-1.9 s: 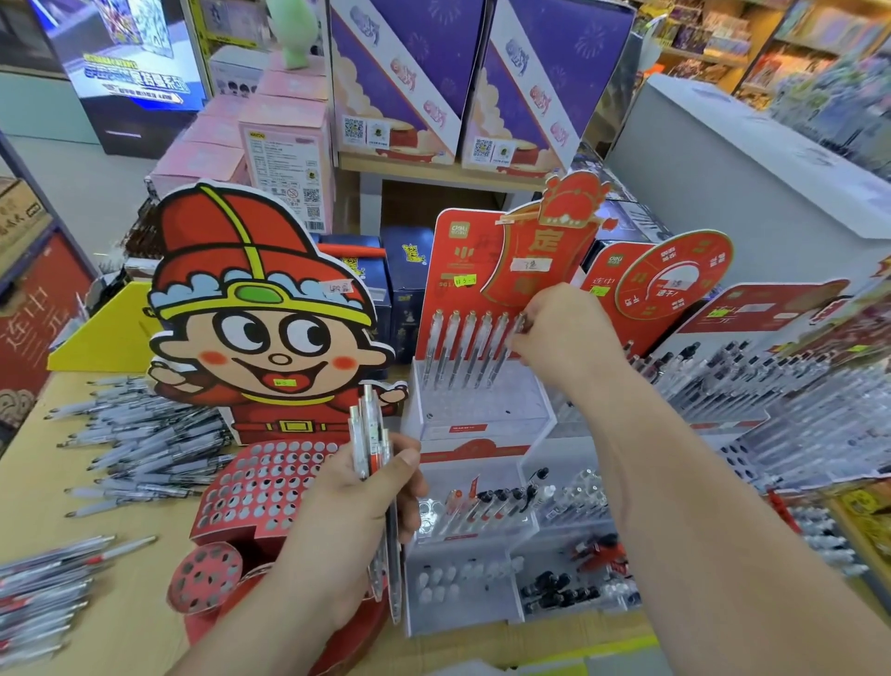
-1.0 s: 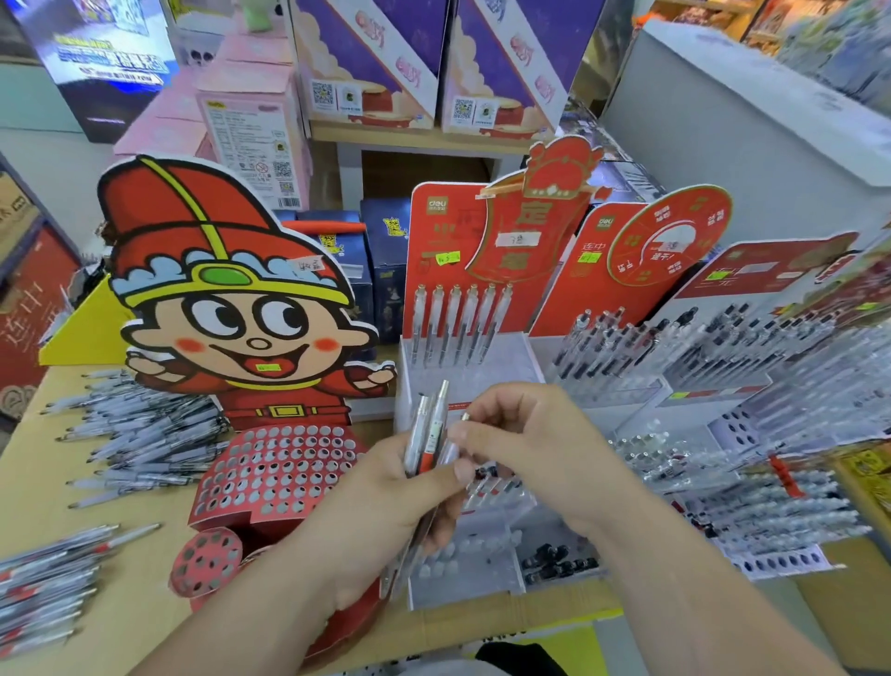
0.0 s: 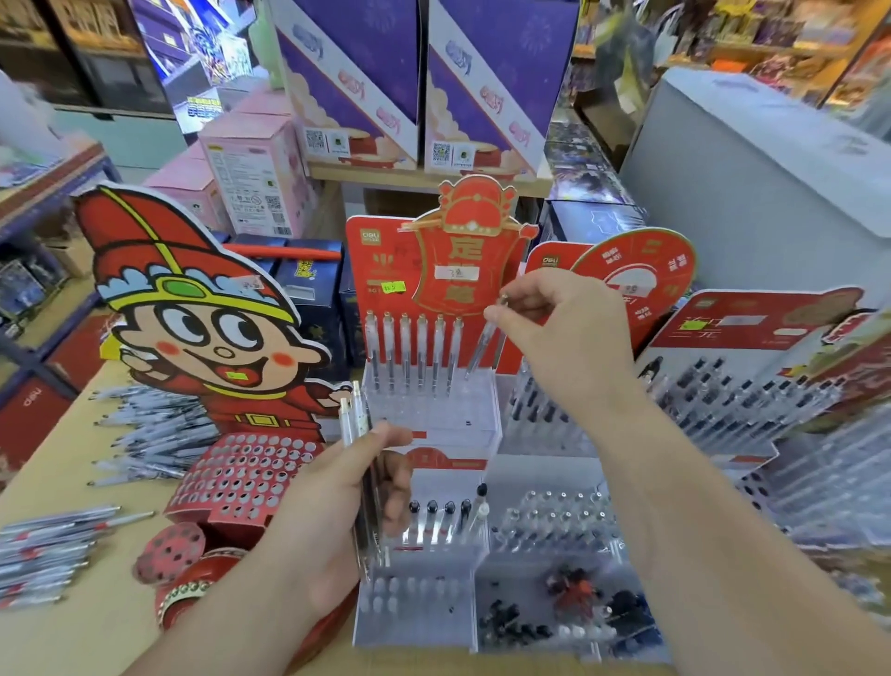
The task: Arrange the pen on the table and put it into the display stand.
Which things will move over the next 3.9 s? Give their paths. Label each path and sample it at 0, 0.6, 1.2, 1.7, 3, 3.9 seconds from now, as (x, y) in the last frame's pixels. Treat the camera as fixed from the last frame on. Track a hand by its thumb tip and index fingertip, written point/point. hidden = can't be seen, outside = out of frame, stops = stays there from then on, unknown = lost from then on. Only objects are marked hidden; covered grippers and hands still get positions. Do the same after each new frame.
clear white gel pen: (484, 339) (484, 342) (472, 354) stops
clear white gel pen: hidden hidden hidden hidden (499, 484) (546, 309)
left hand: (394, 426)/(417, 439) (387, 438)/(410, 450) (387, 441)/(406, 450) (397, 441)/(417, 448) (423, 453)/(421, 460) (399, 443)/(406, 452)
right hand: (491, 306)/(500, 294) (492, 301)/(503, 292) (471, 324)/(486, 315) (461, 330)/(482, 322) (551, 477)/(546, 478) (548, 287)/(550, 266)

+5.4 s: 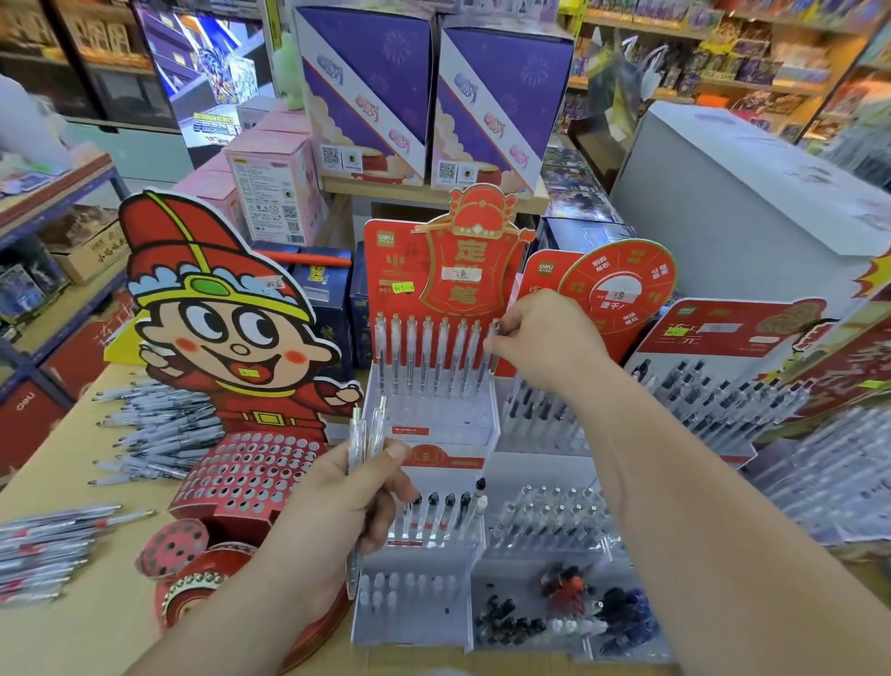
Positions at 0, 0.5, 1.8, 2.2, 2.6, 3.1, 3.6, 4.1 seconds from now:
clear white gel pen: hidden hidden (393, 352) (384, 359) stops
clear white gel pen: hidden hidden hidden hidden hidden hidden (381, 399) (404, 340)
left hand: (402, 445)/(404, 456) (384, 459)/(394, 503) unknown
right hand: (488, 334)/(503, 348) (494, 303)/(497, 307) (392, 332)/(399, 314) (383, 345)/(392, 329) (378, 345)/(377, 350) (377, 353)/(373, 365) (407, 364)/(396, 360) (422, 315)/(415, 298)

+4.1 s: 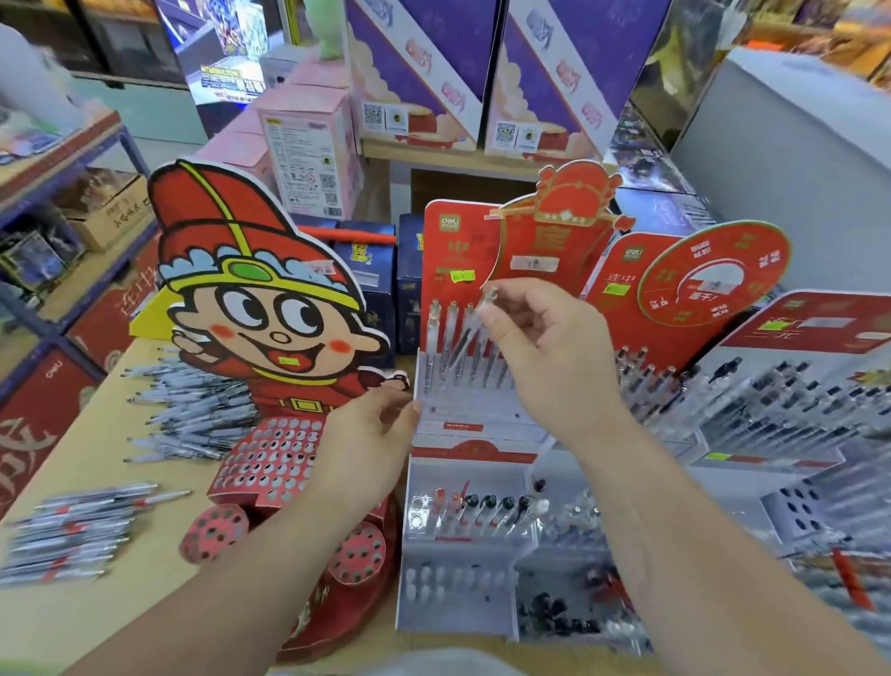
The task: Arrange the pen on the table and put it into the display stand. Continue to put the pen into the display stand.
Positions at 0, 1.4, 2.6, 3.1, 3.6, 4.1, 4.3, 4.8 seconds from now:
clear white gel pen: (468, 334) (451, 362) hidden hidden hidden hidden hidden hidden
left hand: (412, 397)/(417, 398) (411, 396)/(417, 407) (32, 489)/(36, 482) (32, 501)/(42, 477) (69, 510)/(113, 472) (73, 536)/(102, 497) (81, 526)/(118, 490) (72, 534)/(87, 513)
right hand: (488, 307)/(481, 287) (460, 336)/(454, 350) (64, 504)/(95, 509) (88, 522)/(107, 535) (69, 551)/(27, 600) (80, 537)/(76, 571) (80, 526)/(81, 555) (79, 541)/(68, 561)

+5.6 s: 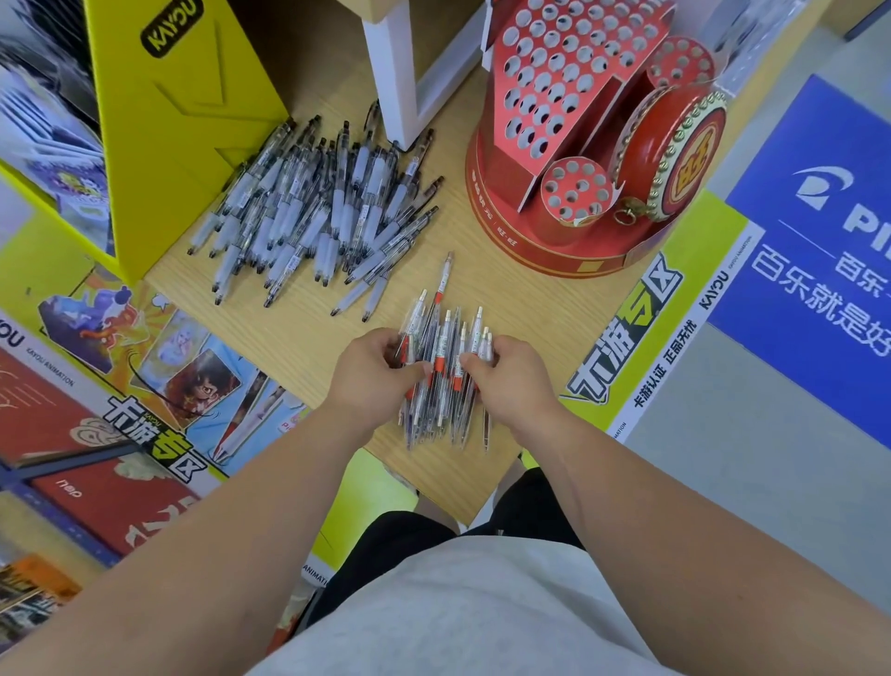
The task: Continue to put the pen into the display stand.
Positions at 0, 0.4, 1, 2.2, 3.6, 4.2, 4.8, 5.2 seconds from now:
large bunch of clear pens: hidden (383, 363) (414, 363) (351, 377) (384, 375) (383, 361) (339, 361) (341, 368)
clear white gel pen: (439, 297) (439, 297) (439, 297) (439, 297) (439, 297) (439, 297) (443, 298) (425, 254)
left hand: (429, 362)/(413, 363) (392, 338)/(378, 361) (398, 332)/(438, 338) (378, 366)/(373, 357) (403, 368)/(403, 357) (395, 339)/(412, 324) (357, 349)/(353, 332) (360, 349)/(353, 336)
right hand: (466, 352)/(492, 372) (485, 343)/(520, 361) (393, 345)/(415, 355) (432, 356)/(477, 376) (471, 355)/(493, 373) (413, 332)/(400, 340) (434, 280)/(459, 299) (428, 242)/(434, 256)

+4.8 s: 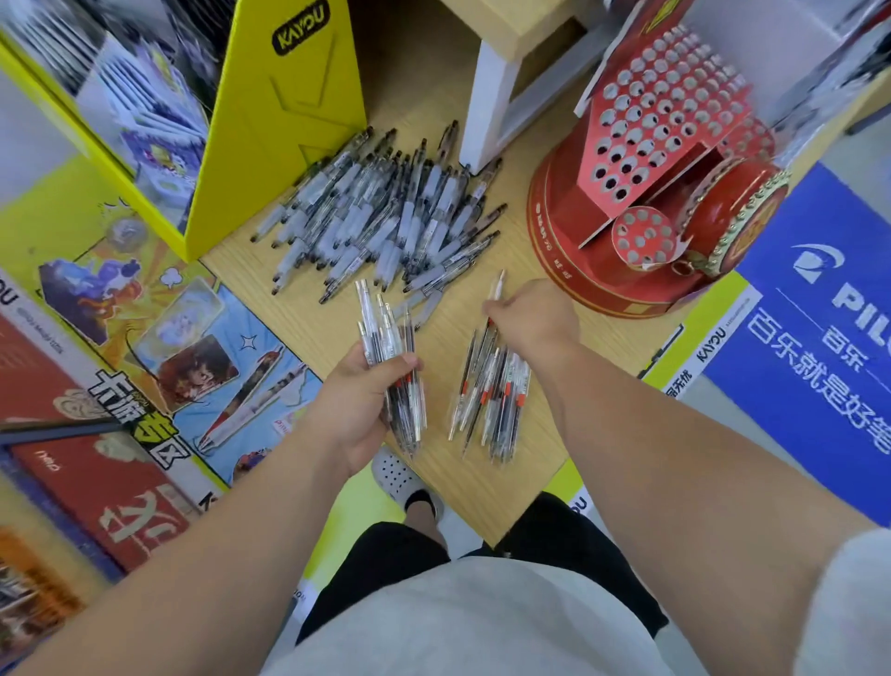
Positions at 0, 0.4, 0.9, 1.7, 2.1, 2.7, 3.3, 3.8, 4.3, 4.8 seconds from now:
large bunch of clear pens: (394, 365) (400, 372) (564, 362) outside outside outside outside outside outside outside
clear white gel pen: (491, 318) (494, 274) (689, 334) outside outside outside outside outside outside outside
left hand: (414, 356)/(410, 339) (422, 357)/(413, 343) (596, 349)/(586, 332) outside outside outside outside outside outside outside
right hand: (485, 299)/(504, 320) (496, 263)/(502, 277) (674, 315)/(689, 304) outside outside outside outside outside outside outside

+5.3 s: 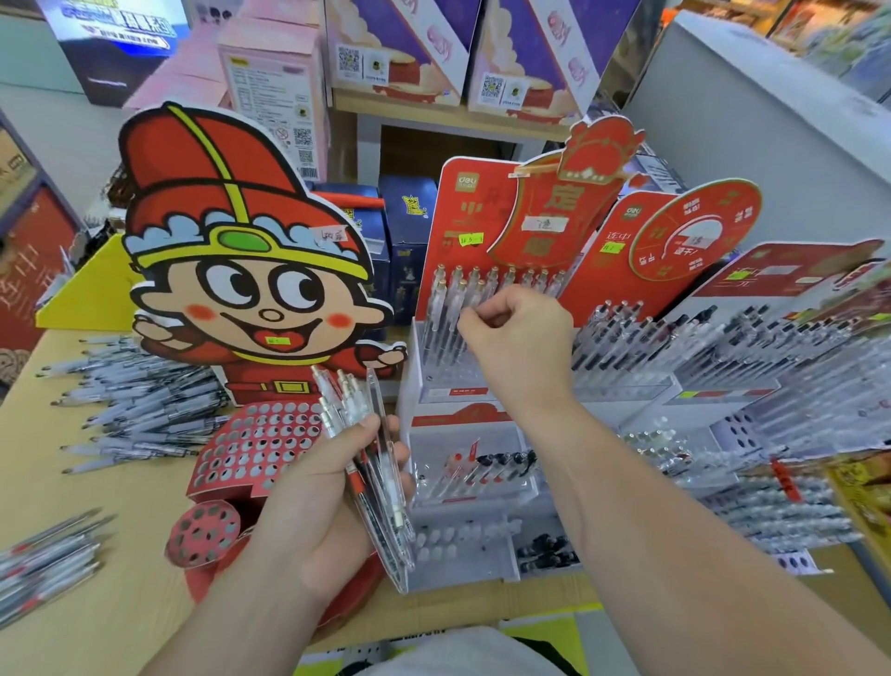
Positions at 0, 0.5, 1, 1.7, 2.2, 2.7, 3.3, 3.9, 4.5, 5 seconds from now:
large bunch of clear pens: (370, 468) (382, 474) (399, 482) (370, 474) (381, 472) (380, 467) (368, 469) (366, 471) (366, 472) (378, 472)
clear white gel pen: hidden hidden (471, 396) (460, 429) (450, 435) (514, 314) (500, 305) (486, 320) stops
left hand: (387, 411)/(409, 423) (412, 439)/(419, 423) (438, 449)/(441, 436) (408, 448)/(403, 439) (415, 434)/(412, 430) (415, 423)/(418, 425) (401, 429)/(401, 418) (395, 426)/(406, 424) (397, 428)/(407, 433) (413, 438)/(412, 423)
right hand: (472, 307)/(473, 325) (438, 365)/(450, 385) (491, 352)/(501, 360) (458, 441)/(463, 422) (440, 444)/(444, 431) (513, 301)/(512, 287) (505, 290)/(504, 286) (489, 311)/(489, 316) (493, 306)/(489, 306) (487, 317)/(496, 332)

